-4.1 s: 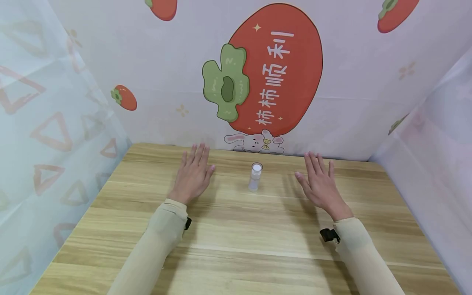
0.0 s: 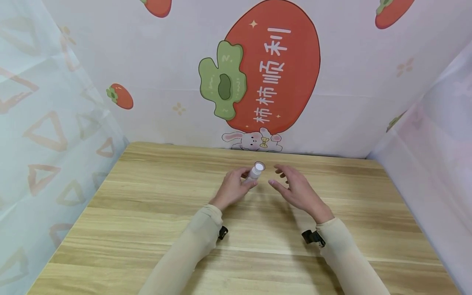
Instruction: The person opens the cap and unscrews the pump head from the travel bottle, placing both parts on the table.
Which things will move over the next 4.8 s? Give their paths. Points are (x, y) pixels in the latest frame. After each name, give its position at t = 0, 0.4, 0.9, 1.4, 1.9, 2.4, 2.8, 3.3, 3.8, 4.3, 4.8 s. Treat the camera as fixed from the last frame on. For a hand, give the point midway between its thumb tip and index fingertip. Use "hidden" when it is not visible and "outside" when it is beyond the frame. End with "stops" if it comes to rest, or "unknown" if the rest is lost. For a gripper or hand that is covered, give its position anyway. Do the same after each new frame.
clear plastic cap: (258, 169) (262, 171) (264, 176) (264, 180) stops
white pump head: (257, 170) (260, 173) (261, 177) (263, 180) (263, 181) (263, 182) (263, 182) (263, 181) (263, 181) (262, 180) (259, 179)
right hand: (268, 174) (265, 175) (262, 176) (258, 183) (259, 185) (260, 184) stops

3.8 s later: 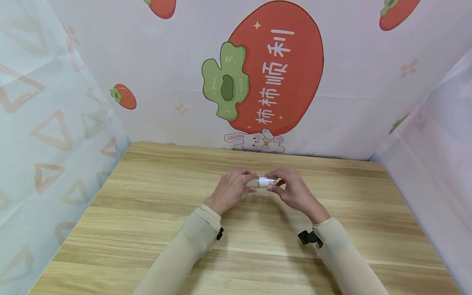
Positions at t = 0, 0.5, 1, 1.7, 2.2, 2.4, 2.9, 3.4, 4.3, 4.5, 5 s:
clear travel bottle body: (251, 184) (250, 183) (248, 182) (239, 181) (228, 179) (225, 180) (218, 180) (217, 180) (213, 180) stops
clear plastic cap: (269, 182) (269, 181) (270, 181) (271, 181) (269, 181) (268, 181) (262, 183) (258, 185) (253, 189) stops
white pump head: (265, 182) (265, 181) (261, 180) (252, 179) (242, 176) (238, 176) (232, 175) (231, 175) (227, 175) stops
left hand: (254, 185) (253, 184) (249, 183) (241, 183) (230, 181) (227, 180) (220, 180) (219, 180) (215, 180) stops
right hand: (263, 184) (263, 185) (265, 183) (267, 182) (264, 182) (262, 182) (255, 184) (251, 188) (247, 190) stops

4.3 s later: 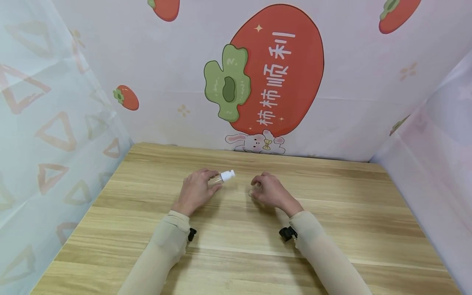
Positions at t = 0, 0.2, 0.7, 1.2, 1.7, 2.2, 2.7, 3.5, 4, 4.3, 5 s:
clear travel bottle body: (215, 180) (214, 181) (214, 181) (215, 180) (219, 182) (226, 182) (235, 183) (251, 188) stops
white pump head: (228, 175) (227, 176) (228, 175) (228, 175) (232, 177) (240, 178) (249, 179) (265, 186) (268, 187) stops
left hand: (216, 181) (216, 181) (216, 181) (218, 181) (221, 183) (228, 183) (237, 185) (252, 190) (255, 189) stops
right hand: (248, 190) (247, 191) (245, 192) (245, 191) (247, 188) (254, 186) (260, 187) stops

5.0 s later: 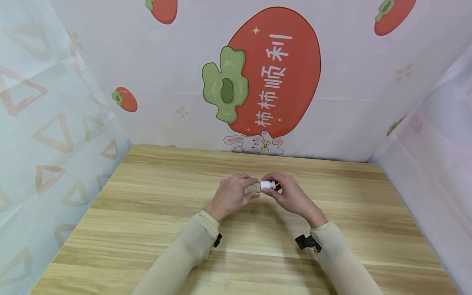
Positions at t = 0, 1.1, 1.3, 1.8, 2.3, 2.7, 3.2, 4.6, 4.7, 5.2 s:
clear travel bottle body: (253, 188) (252, 189) (251, 189) (250, 187) (250, 187) (250, 188) (249, 188) (247, 187) (245, 187) (237, 182)
left hand: (256, 189) (256, 190) (256, 190) (253, 188) (254, 188) (254, 189) (254, 189) (250, 189) (249, 188) (240, 182)

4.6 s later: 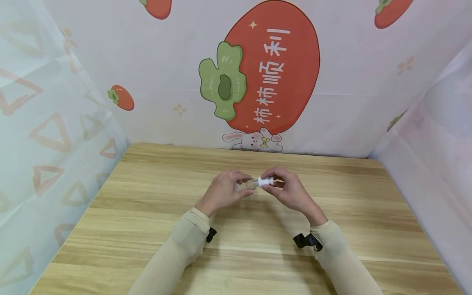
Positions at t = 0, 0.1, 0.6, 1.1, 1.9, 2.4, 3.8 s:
clear travel bottle body: (246, 185) (244, 185) (236, 180) (229, 178) (223, 178) stops
white pump head: (266, 182) (267, 182) (272, 182) (275, 183) (276, 185) (275, 188) (274, 189)
left hand: (249, 187) (248, 187) (239, 180) (230, 178) (223, 177) stops
right hand: (259, 184) (260, 184) (265, 184) (268, 185) stops

